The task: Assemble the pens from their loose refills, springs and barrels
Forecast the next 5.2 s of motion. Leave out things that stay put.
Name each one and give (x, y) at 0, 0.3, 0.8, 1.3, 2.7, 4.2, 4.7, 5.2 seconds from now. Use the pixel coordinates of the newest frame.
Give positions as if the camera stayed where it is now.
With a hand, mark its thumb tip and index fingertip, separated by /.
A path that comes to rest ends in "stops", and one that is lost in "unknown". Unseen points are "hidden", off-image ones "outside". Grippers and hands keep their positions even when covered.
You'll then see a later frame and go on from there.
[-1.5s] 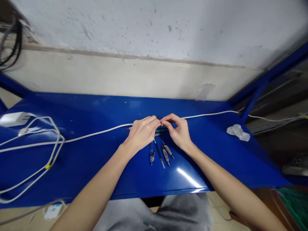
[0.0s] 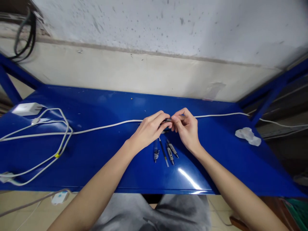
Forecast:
clear pen barrel with dark clip: (163, 121) (164, 121) (165, 121) hidden hidden (158, 117) stops
grey pen grip with tip: (173, 149) (173, 149) (173, 149) (173, 149) (200, 109) (172, 115) stops
left hand: (169, 123)/(171, 122) (170, 123)/(167, 124) (167, 121)/(169, 121) (161, 119)/(163, 122) (164, 121)/(166, 123) (162, 117)/(164, 119) (161, 117)/(162, 117) (160, 117)/(161, 119)
right hand: (172, 116)/(174, 119) (168, 120)/(172, 123) (180, 109)/(178, 116) (173, 152)/(164, 139) (210, 97)/(197, 109) (179, 108)/(173, 114) (175, 110)/(171, 110) (173, 111)/(169, 113)

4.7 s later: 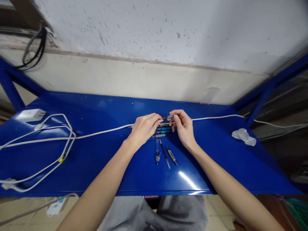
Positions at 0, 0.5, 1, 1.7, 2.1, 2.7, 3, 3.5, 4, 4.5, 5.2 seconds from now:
clear pen barrel with dark clip: (158, 119) (159, 120) (160, 125) (148, 123) (155, 116) (160, 118) (163, 113) (161, 114) (160, 114) (160, 117) (156, 124)
grey pen grip with tip: (170, 117) (170, 118) (170, 122) hidden hidden (172, 118) (179, 113) (177, 115) (175, 116) (174, 118) (169, 125)
left hand: (162, 120)/(163, 121) (160, 121)/(162, 122) (161, 126)/(169, 118) (163, 130)/(176, 118) (161, 125)/(172, 114) (164, 118)/(162, 117) (162, 115)/(162, 115) (163, 115)/(163, 114) (161, 114)/(162, 114) (160, 117)/(161, 118) (159, 124)/(158, 124)
right hand: (175, 113)/(171, 114) (173, 115)/(169, 116) (166, 122)/(166, 121) (164, 126)/(166, 131) (173, 118)/(173, 125) (177, 113)/(176, 115) (182, 110)/(182, 111) (182, 109)/(180, 120) (179, 109)/(180, 121) (177, 110)/(181, 124) (171, 116)/(181, 128)

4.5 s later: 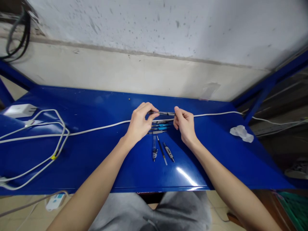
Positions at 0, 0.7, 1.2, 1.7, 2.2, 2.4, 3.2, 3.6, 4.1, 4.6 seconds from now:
clear pen barrel with dark clip: (157, 113) (153, 120) (136, 121) (131, 117) (136, 120) (137, 120) (142, 121) (147, 132) stops
grey pen grip with tip: (172, 114) (167, 121) (152, 121) (147, 107) (152, 115) (151, 116) (155, 119) (159, 131) hidden hidden
left hand: (157, 113)/(158, 114) (156, 120)/(155, 121) (143, 124)/(144, 124) (135, 118)/(141, 114) (139, 122)/(144, 120) (140, 122)/(145, 120) (141, 123)/(146, 123) (148, 132)/(149, 134) (147, 134)/(146, 137) (149, 133)/(156, 122)
right hand: (175, 106)/(178, 120) (169, 112)/(179, 125) (169, 109)/(173, 130) (154, 134)/(157, 138) (150, 138)/(155, 139) (150, 136)/(155, 139) (160, 122)/(160, 123) (158, 133)/(157, 132) (156, 136)/(157, 134) (158, 135)/(153, 122)

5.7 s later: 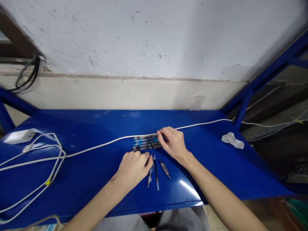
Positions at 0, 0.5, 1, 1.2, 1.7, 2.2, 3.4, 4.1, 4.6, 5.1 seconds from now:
translucent blue pen barrel: (150, 175) (149, 167) (150, 135) (148, 134) (148, 137) (144, 135) (149, 139) (146, 130) (146, 131) (145, 132)
dark pen refill: (156, 172) (156, 172) (156, 172) (156, 172) (156, 172) (159, 172) (159, 133) (150, 129) stops
small metal spring: hidden (153, 168) (153, 168) (153, 168) (153, 168) (153, 168) (153, 168) (153, 168) (153, 168) (152, 152)
left hand: (150, 155)/(145, 164) (149, 148)/(142, 159) (153, 132)/(153, 130) (154, 132)/(153, 130) (154, 132)/(153, 131) (152, 130)/(152, 129) (156, 139)/(158, 142) (150, 129)/(153, 127) (149, 131)/(152, 132) (148, 130)/(152, 131)
right hand: (160, 132)/(159, 137) (159, 132)/(161, 137) (156, 144)/(161, 148) (152, 154)/(159, 154) (153, 153)/(155, 154) (157, 147)/(159, 152) (164, 119)/(164, 125) (161, 123)/(159, 125) (149, 137)/(154, 144) (151, 170)/(149, 174)

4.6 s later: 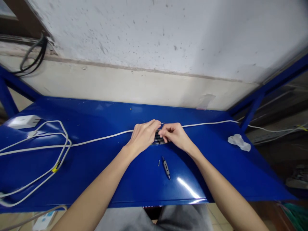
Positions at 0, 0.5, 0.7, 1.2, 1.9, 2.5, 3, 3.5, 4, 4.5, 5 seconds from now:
grey pen grip with tip: (166, 167) (166, 167) (166, 167) (166, 167) (166, 167) (166, 167) (171, 133) (164, 124) stops
translucent blue pen barrel: (157, 125) (155, 127) (155, 127) (153, 128) hidden hidden hidden (149, 128) stops
small metal spring: (159, 163) (159, 147) (159, 141) (159, 127) hidden hidden hidden hidden hidden hidden hidden
right hand: (158, 132)/(161, 139) (157, 165)/(155, 169) (157, 156)/(155, 161) (162, 126)/(160, 128) (160, 125)/(164, 128) (163, 135)/(166, 143) (166, 137)/(164, 127) (165, 126)/(159, 125) (165, 125)/(161, 126) stops

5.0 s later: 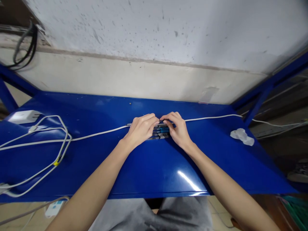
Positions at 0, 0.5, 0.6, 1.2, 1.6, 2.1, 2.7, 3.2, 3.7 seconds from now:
grey pen grip with tip: (163, 121) (163, 122) (163, 121) (167, 120) (170, 119) (168, 119) (168, 123) stops
translucent blue pen barrel: (149, 123) (152, 123) (153, 123) (151, 120) (158, 118) (157, 118) (158, 122) stops
left hand: (157, 121)/(158, 124) (156, 125)/(162, 116) (154, 126)/(162, 116) (159, 131)/(175, 111) (157, 118)/(160, 116) (157, 118)/(156, 120) (159, 119)/(158, 121) (160, 121)/(160, 120) (160, 122)/(159, 123)
right hand: (165, 119)/(160, 121) (161, 124)/(159, 124) (159, 126)/(157, 127) (161, 124)/(156, 122) (163, 120)/(163, 118) (164, 119)/(165, 118) (168, 115)/(165, 117) (164, 117)/(167, 124) (169, 115)/(171, 126)

